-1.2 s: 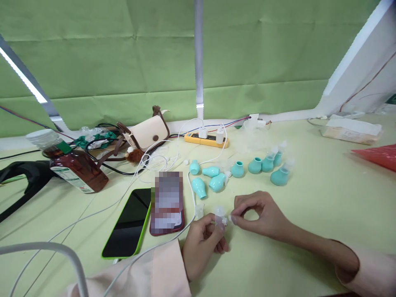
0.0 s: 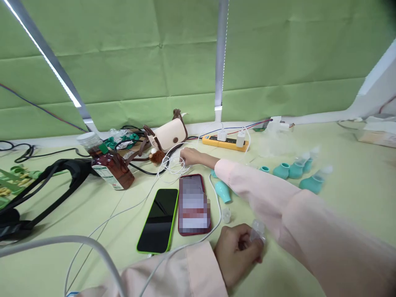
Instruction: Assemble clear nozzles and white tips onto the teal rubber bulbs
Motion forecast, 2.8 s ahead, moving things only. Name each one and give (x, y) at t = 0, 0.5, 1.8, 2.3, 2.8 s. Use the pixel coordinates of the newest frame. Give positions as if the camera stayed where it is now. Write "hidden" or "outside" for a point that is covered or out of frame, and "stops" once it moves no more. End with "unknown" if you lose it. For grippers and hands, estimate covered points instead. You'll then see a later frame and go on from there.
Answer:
clear plastic nozzle: hidden hidden (188, 165) (194, 157) (291, 249)

